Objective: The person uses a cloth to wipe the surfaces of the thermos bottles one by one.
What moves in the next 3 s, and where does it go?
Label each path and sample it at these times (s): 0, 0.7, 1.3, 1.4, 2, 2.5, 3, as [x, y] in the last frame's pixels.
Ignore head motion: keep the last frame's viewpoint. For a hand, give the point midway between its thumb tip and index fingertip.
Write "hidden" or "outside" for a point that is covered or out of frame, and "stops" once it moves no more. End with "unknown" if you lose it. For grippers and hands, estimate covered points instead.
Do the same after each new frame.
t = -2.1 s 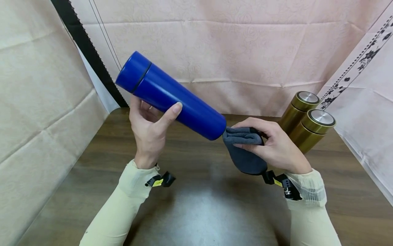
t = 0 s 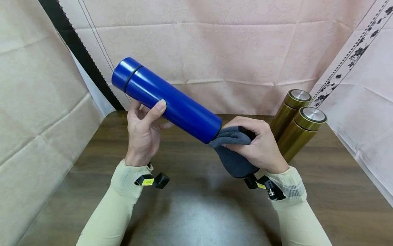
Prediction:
left hand: [157, 97] [161, 98] [164, 97] [165, 98] [160, 97] [164, 98] [167, 100]
right hand: [220, 137] [218, 132] [220, 140] [221, 137] [218, 127] [213, 136] [222, 132]

